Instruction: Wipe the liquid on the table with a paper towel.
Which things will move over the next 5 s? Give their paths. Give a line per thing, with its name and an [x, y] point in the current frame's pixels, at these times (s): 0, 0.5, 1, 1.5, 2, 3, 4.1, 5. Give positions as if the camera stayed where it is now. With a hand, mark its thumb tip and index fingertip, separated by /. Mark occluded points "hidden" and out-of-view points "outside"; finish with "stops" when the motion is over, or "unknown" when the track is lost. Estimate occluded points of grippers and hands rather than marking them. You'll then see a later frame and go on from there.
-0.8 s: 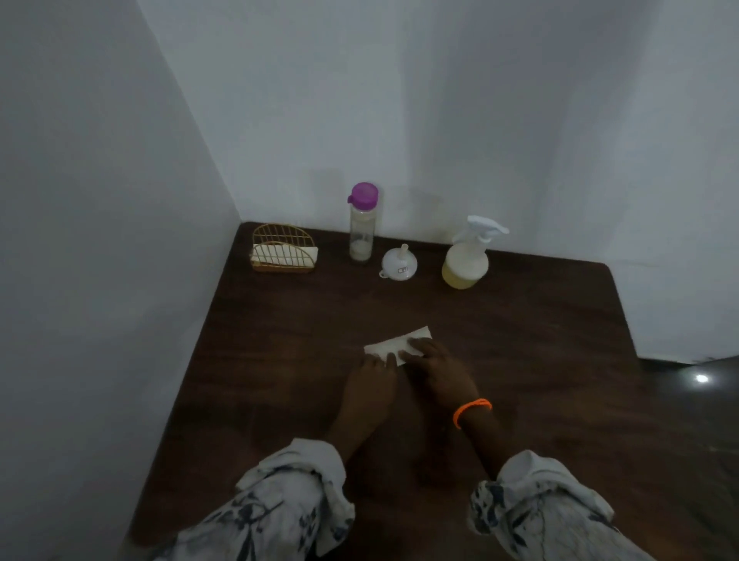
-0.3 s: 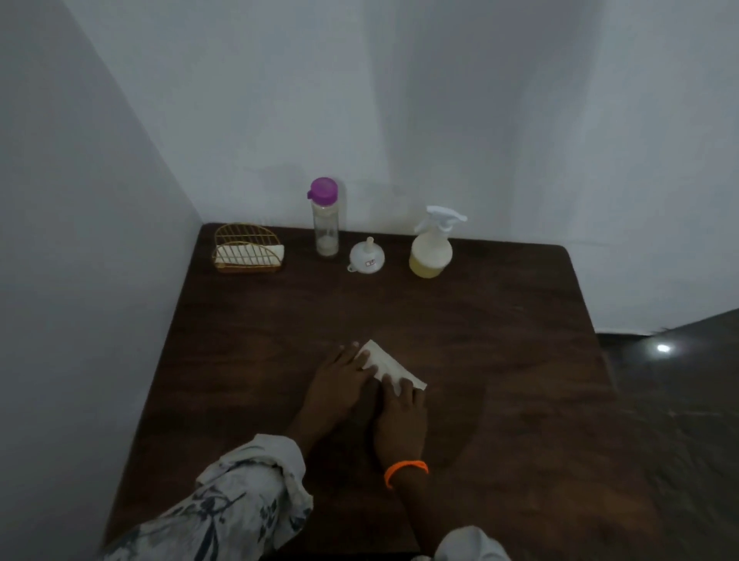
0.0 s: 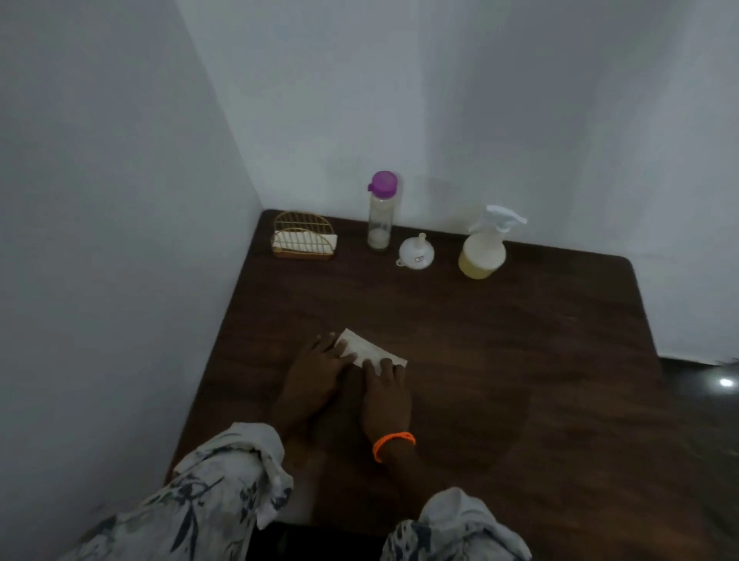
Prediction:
white paper towel: [371, 353] [346, 392] [434, 405] [362, 432] [348, 457] [470, 314] [323, 328] [417, 404]
left hand: [346, 371]/[355, 352] [326, 436]/[329, 410] [404, 451]/[411, 418] [325, 477]/[337, 443] [332, 509]/[335, 476] [454, 336]/[457, 309] [311, 356]/[308, 331] [409, 442]/[402, 400]
right hand: [366, 385]/[369, 359] [366, 422]/[351, 399] [454, 454]/[444, 420] [366, 483]/[364, 450] [353, 495]/[352, 469] [466, 342]/[467, 316] [322, 352]/[322, 329] [418, 441]/[417, 404]

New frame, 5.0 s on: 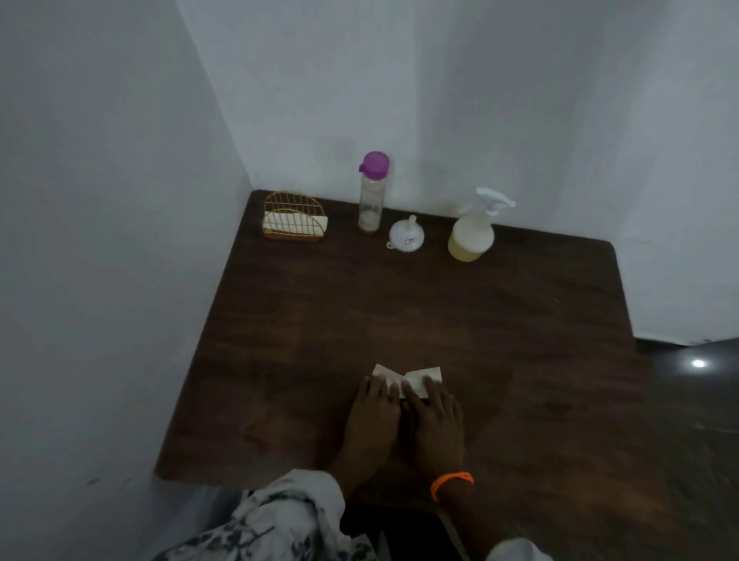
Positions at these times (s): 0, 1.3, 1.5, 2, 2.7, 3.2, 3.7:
white paper towel: [406, 383] [346, 407] [341, 389] [326, 389] [409, 341] [550, 333] [717, 380]
left hand: [399, 418]/[392, 379] [340, 447]/[330, 413] [319, 430]/[319, 403] [326, 389]/[337, 395] [412, 337]/[412, 325] [540, 334]/[537, 323] [705, 374]/[701, 365]
right hand: [407, 417]/[407, 382] [343, 445]/[344, 411] [357, 409]/[354, 379] [340, 386]/[338, 387] [413, 340]/[407, 333] [553, 342]/[564, 326] [721, 395]/[728, 383]

